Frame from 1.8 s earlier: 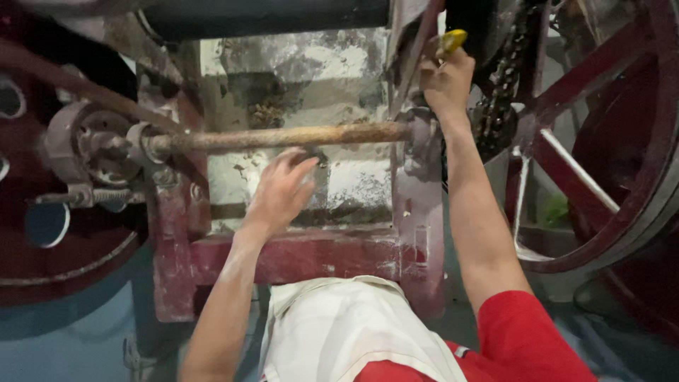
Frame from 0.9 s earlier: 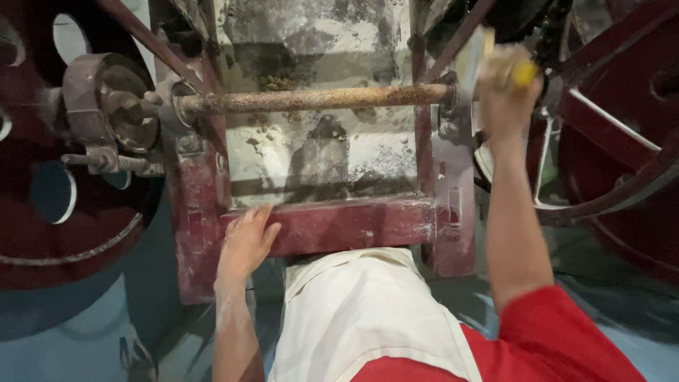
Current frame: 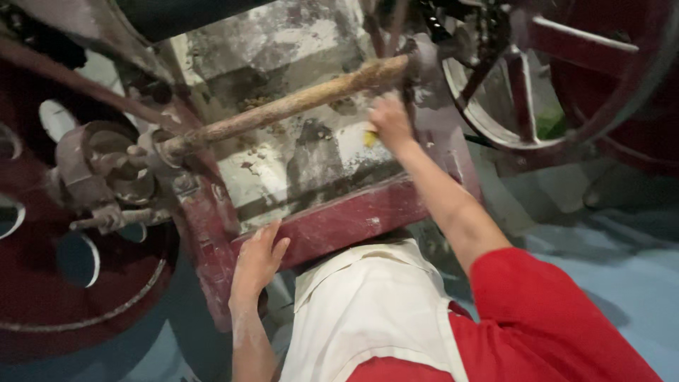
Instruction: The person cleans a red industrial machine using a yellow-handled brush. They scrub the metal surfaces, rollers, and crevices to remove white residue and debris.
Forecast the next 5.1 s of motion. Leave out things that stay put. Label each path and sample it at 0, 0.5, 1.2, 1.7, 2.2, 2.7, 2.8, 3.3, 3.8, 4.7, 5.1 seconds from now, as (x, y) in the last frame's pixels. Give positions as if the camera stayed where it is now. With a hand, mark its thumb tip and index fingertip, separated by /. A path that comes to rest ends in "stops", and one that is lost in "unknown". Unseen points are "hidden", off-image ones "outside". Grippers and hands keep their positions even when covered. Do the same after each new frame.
yellow-handled brush: (377, 125) (444, 136) (384, 178) (355, 182) (353, 197) (356, 192) (369, 202) (295, 182) (271, 201) (270, 158) (253, 111)
left hand: (286, 240)/(277, 219) (273, 247)/(265, 228) (274, 243)/(271, 220) (268, 246)/(265, 223) (263, 249)/(257, 227) (237, 274)/(224, 258) (236, 283)/(221, 267) (308, 317)/(296, 315) (207, 296)/(198, 294) (192, 255)/(195, 267) (192, 254)/(199, 266)
right hand: (368, 121)/(369, 117) (416, 143)/(414, 140) (387, 190)/(392, 182) (367, 200)/(369, 194) (358, 213)/(360, 208) (370, 191)/(362, 184) (380, 199)/(367, 189) (299, 186)/(293, 182) (278, 207)/(272, 200) (273, 154)/(267, 147) (257, 126)/(250, 119)

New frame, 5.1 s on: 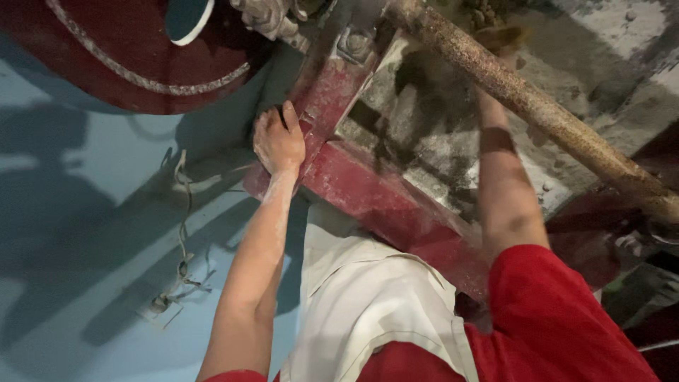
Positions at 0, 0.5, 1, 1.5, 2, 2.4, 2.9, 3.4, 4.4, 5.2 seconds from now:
yellow-handled brush: (490, 40) (447, 60) (410, 77) (380, 117) (395, 80) (396, 130) (429, 95) (469, 58) outside (586, 1)
left hand: (289, 105)/(279, 114) (288, 105)/(279, 113) (290, 105)/(282, 116) (288, 105)/(277, 111) (288, 106)/(279, 115) (288, 103)/(281, 114) (286, 100)/(277, 109) (286, 99)/(277, 106) (287, 95)/(279, 105) (300, 100)/(284, 89)
right hand: (473, 61)/(474, 39) (448, 18)/(449, 6) (431, 75)/(420, 72) (396, 115)/(386, 113) (391, 84)/(385, 80) (410, 113)/(407, 109) (424, 104)/(424, 99) (474, 60)/(470, 47) outside (558, 27)/(570, 9)

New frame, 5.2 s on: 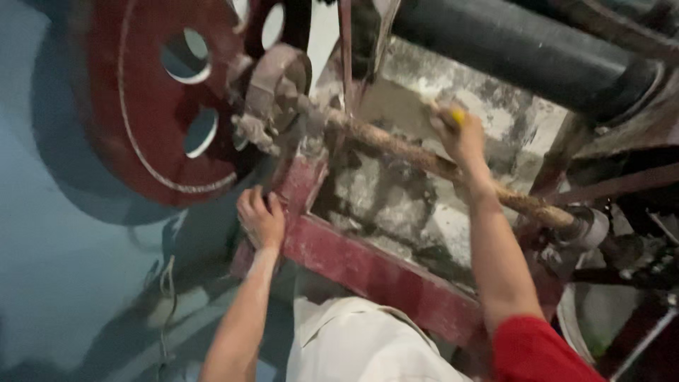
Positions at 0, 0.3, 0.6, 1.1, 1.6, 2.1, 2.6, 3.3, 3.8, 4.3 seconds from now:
yellow-handled brush: (448, 112) (501, 134) (490, 136) (494, 139) (494, 139) (493, 140) (489, 141) (562, 135) (483, 175) (489, 181)
left hand: (277, 193)/(264, 187) (338, 131)/(335, 117) (347, 40)/(355, 33) (395, 54)/(395, 36) (384, 51)/(391, 43) (380, 45)/(389, 13) (380, 38)/(386, 12) (380, 201)/(382, 183) (618, 136)/(610, 129) (611, 135)/(608, 141)
right hand: (439, 127)/(441, 117) (491, 133)/(493, 128) (484, 140)/(490, 134) (486, 140)/(493, 134) (486, 140)/(492, 136) (486, 141)/(492, 138) (479, 150)/(493, 136) (541, 145)/(557, 133) (476, 178)/(482, 174) (462, 177)/(468, 173)

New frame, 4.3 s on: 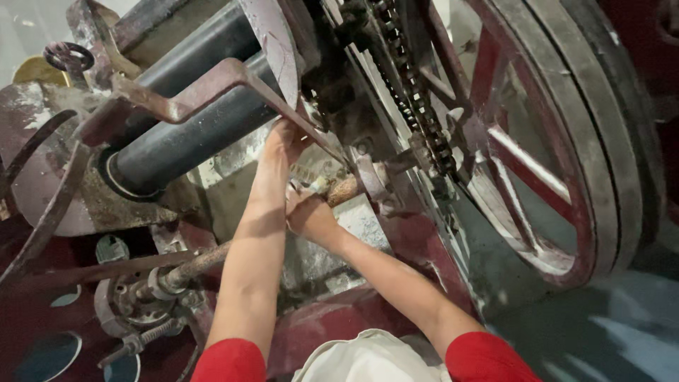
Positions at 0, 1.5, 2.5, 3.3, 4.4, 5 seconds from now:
yellow-handled brush: (310, 190) (279, 185) (262, 192) (266, 192) (303, 295) (336, 158)
left hand: (309, 95)/(313, 100) (290, 189)/(284, 178) (273, 200)/(265, 188) (274, 198)/(268, 186) (310, 296)/(300, 286) (256, 315)/(250, 308)
right hand: (286, 213)/(288, 205) (348, 141)/(337, 142) (362, 104)/(363, 90) (375, 117)/(355, 116) (315, 304)/(298, 292) (344, 178)/(343, 166)

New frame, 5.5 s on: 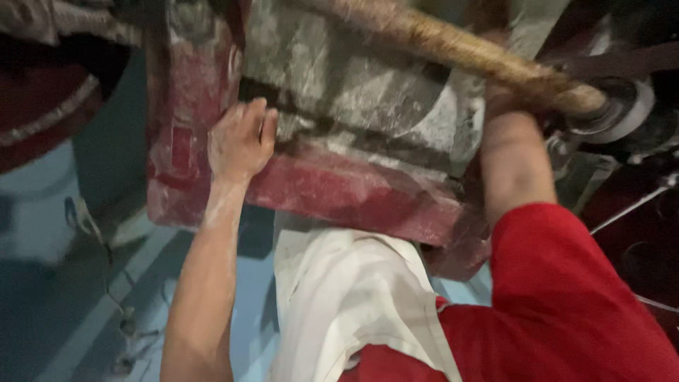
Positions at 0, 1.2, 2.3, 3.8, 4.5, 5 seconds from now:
yellow-handled brush: hidden (510, 26) hidden hidden (406, 115) (453, 132)
right hand: (458, 26)/(470, 11) (469, 33)/(472, 26) outside outside (406, 114)/(403, 103) (444, 144)/(453, 137)

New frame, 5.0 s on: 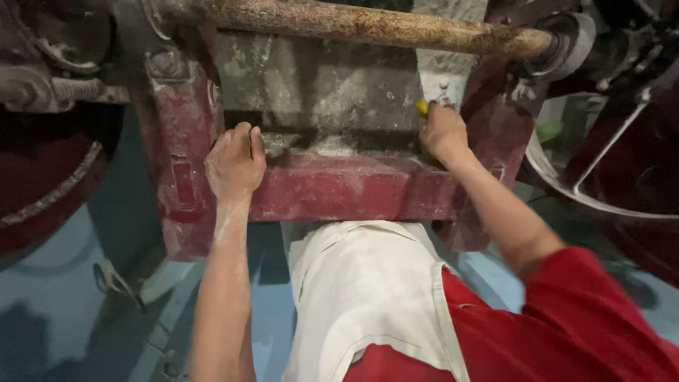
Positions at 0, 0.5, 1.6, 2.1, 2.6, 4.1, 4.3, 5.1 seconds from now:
yellow-handled brush: (431, 110) (438, 56) (434, 65) (422, 73) hidden outside outside outside
right hand: (425, 123)/(432, 115) (430, 45)/(437, 42) (429, 63)/(434, 55) (412, 75)/(416, 59) outside outside outside outside

